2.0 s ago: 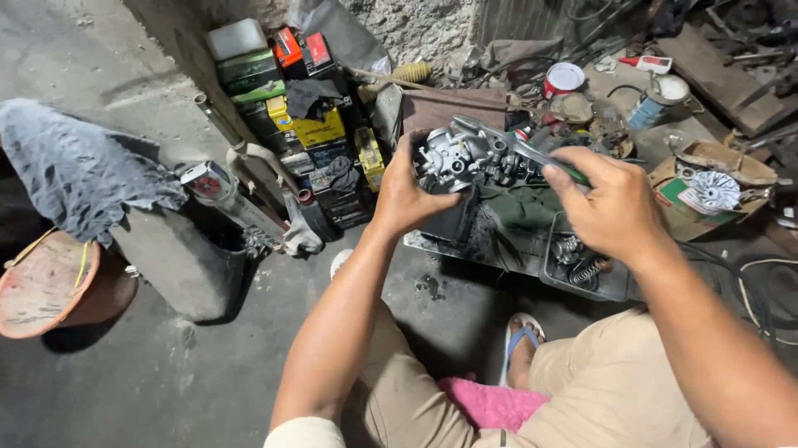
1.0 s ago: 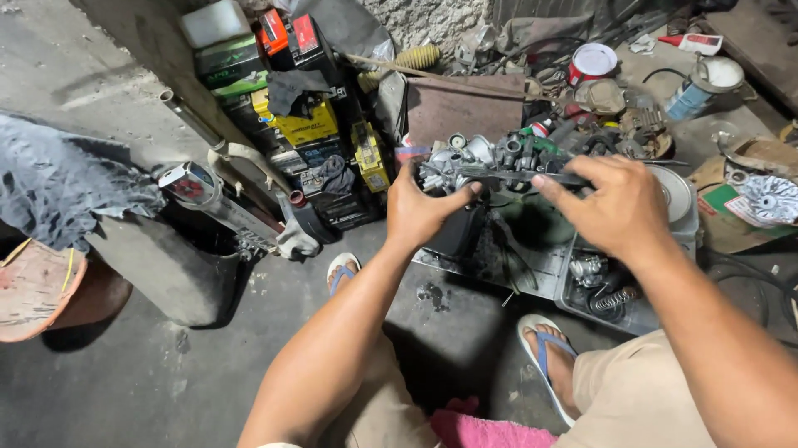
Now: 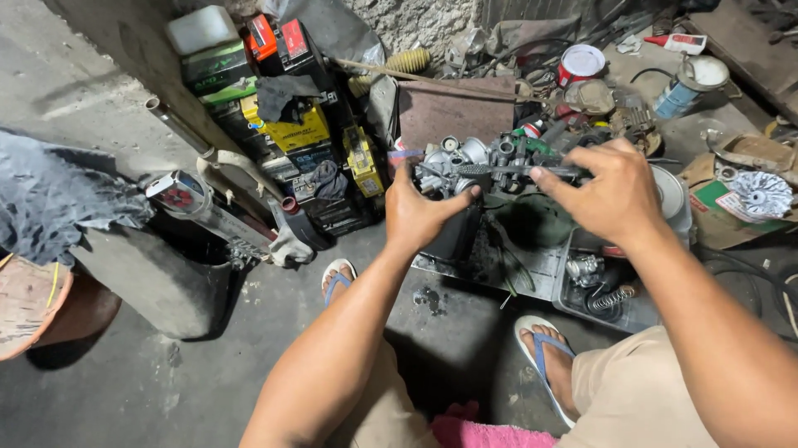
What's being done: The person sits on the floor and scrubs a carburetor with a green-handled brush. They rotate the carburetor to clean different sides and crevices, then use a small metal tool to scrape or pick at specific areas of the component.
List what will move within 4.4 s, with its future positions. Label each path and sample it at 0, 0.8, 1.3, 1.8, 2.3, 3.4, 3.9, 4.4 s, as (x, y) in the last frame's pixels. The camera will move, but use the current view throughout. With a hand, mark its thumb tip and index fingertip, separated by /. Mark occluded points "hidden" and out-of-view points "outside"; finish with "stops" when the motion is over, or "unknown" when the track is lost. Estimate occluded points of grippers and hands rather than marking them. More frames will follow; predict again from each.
green-handled brush: (514, 172) (507, 187) (511, 183) (502, 194) (524, 178) (536, 167) (519, 180) (520, 182)
right hand: (541, 174)/(571, 163) (527, 191)/(544, 195) (534, 186)/(552, 190) (529, 210)/(544, 202) (552, 194)/(566, 191) (564, 185)/(581, 176) (547, 195)/(556, 209) (552, 193)/(557, 214)

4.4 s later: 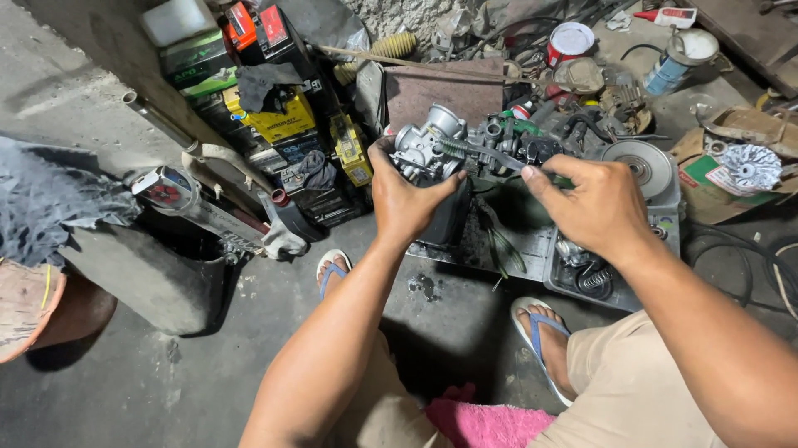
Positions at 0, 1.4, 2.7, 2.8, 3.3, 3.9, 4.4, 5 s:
silver metal carburetor: (428, 144) (437, 152) (442, 157) (436, 153) (430, 150) (437, 153) (416, 147) (428, 148)
green-handled brush: (506, 161) (512, 151) (513, 153) (515, 157) (511, 158) (518, 148) (521, 152) (509, 158)
left hand: (465, 176)/(397, 140) (467, 181)/(409, 150) (466, 191)/(413, 141) (462, 189)/(404, 141) (459, 181)/(397, 135) (463, 189)/(405, 139) (448, 177)/(385, 136) (454, 182)/(394, 134)
right hand: (539, 170)/(545, 191) (536, 168)/(552, 175) (541, 173)/(550, 173) (548, 174)/(555, 177) (542, 175)/(549, 180) (539, 170)/(552, 168) (543, 170)/(558, 175) (534, 179)/(545, 181)

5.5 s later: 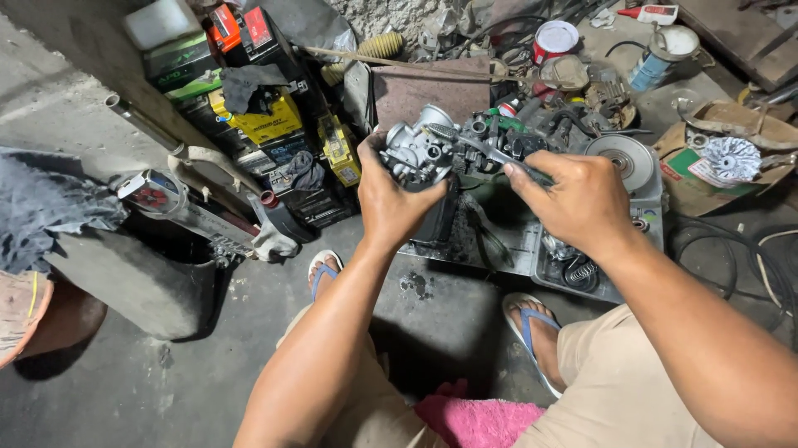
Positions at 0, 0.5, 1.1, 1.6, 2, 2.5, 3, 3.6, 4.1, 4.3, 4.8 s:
silver metal carburetor: (418, 149) (419, 149) (411, 146) (409, 148) (407, 148) (395, 154) (406, 158) (390, 161) (407, 153) (400, 150) (403, 144)
green-handled brush: (493, 153) (491, 151) (494, 150) (490, 153) (491, 148) (498, 153) (465, 204) (472, 156) (467, 148) (475, 143) (488, 137)
left hand: (445, 180)/(380, 132) (452, 180)/(388, 140) (447, 167)/(381, 144) (422, 149)/(387, 154) (391, 138)/(384, 159) (365, 132)/(383, 152) (378, 134)/(400, 158) (356, 131)/(386, 151) (398, 144)/(380, 165) (388, 146)/(377, 164) (398, 149)/(372, 164)
right hand: (517, 172)/(525, 173) (517, 172)/(529, 167) (516, 164)/(526, 169) (513, 172)/(522, 175) (516, 165)/(523, 169) (522, 170)/(529, 165) (484, 214)/(480, 201) (492, 177)/(489, 165) (482, 158)/(502, 163) (494, 155)/(516, 154) (506, 148)/(526, 153)

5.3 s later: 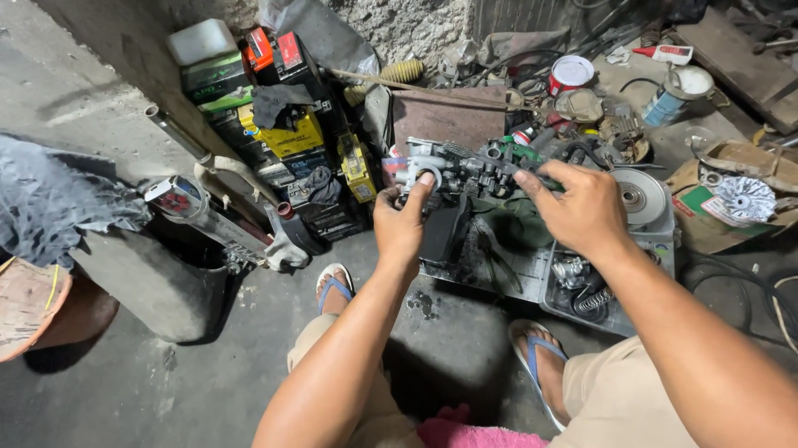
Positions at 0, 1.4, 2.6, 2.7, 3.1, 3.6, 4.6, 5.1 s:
silver metal carburetor: (430, 172) (436, 173) (420, 174) (425, 174) (460, 197) (461, 201) (424, 182) (430, 188)
green-handled brush: (505, 168) (505, 169) (517, 163) (518, 154) (495, 171) (481, 192) (506, 154) (480, 229)
left hand: (428, 177)/(404, 190) (427, 178)/(410, 192) (406, 172)/(408, 192) (410, 174)/(412, 195) (441, 180)/(448, 204) (466, 195)/(441, 190) (436, 176)/(419, 191) (440, 183)/(419, 197)
right hand: (523, 178)/(542, 184) (521, 179)/(539, 185) (535, 176)/(552, 184) (529, 176)/(546, 177) (502, 191)/(505, 171) (495, 192)/(499, 182) (520, 175)/(517, 169) (501, 242)/(498, 233)

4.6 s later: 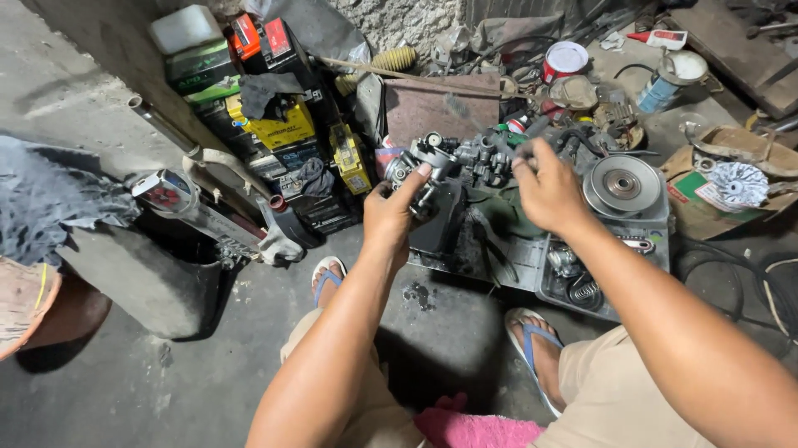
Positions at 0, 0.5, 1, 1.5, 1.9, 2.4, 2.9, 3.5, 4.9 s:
silver metal carburetor: (418, 172) (424, 178) (416, 177) (408, 188) (413, 192) (408, 191) (408, 186) (416, 188) (406, 184)
green-handled brush: (501, 142) (475, 219) (489, 166) (479, 181) (479, 178) (484, 168) (492, 167) stops
left hand: (430, 165)/(413, 181) (434, 172)/(413, 187) (428, 168)/(404, 187) (426, 166)/(406, 185) (431, 173)/(410, 183) (419, 165)/(401, 177) (419, 168)/(402, 178) (430, 174)/(407, 179) (420, 167)/(389, 175)
right hand: (515, 163)/(512, 158) (496, 231)/(493, 223) (509, 185)/(507, 178) (502, 187)/(512, 184) (500, 185)/(511, 181) (508, 176)/(517, 173) (515, 175)/(525, 170) (510, 180)/(520, 177) (516, 178)/(525, 180)

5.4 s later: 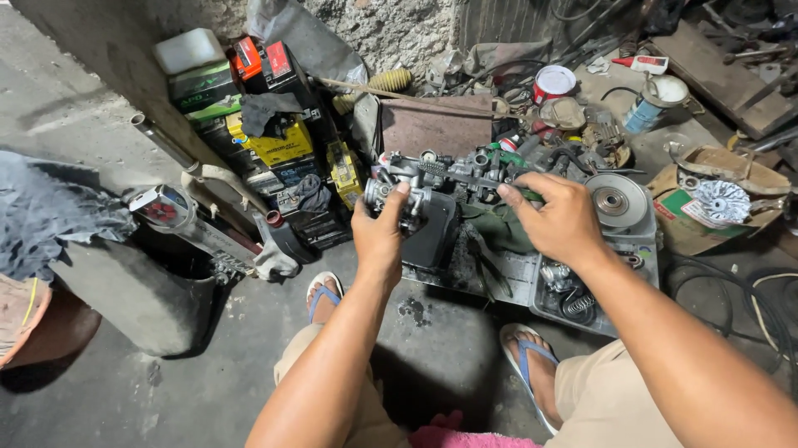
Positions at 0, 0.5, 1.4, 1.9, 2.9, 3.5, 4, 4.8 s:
green-handled brush: (481, 182) (477, 189) (473, 198) (473, 193) (462, 196) (450, 200) stops
left hand: (406, 183)/(385, 188) (408, 184)/(391, 188) (402, 183)/(383, 185) (402, 182)/(379, 185) (389, 182)/(393, 184) (415, 187)/(386, 184) (407, 180)/(377, 181) (403, 184)/(383, 186)
right hand: (503, 190)/(514, 193) (500, 196)/(508, 200) (498, 202)/(508, 215) (495, 200)/(508, 206) (482, 210)/(498, 214) (471, 220)/(478, 220) (472, 218)/(480, 217) (475, 221)/(482, 223)

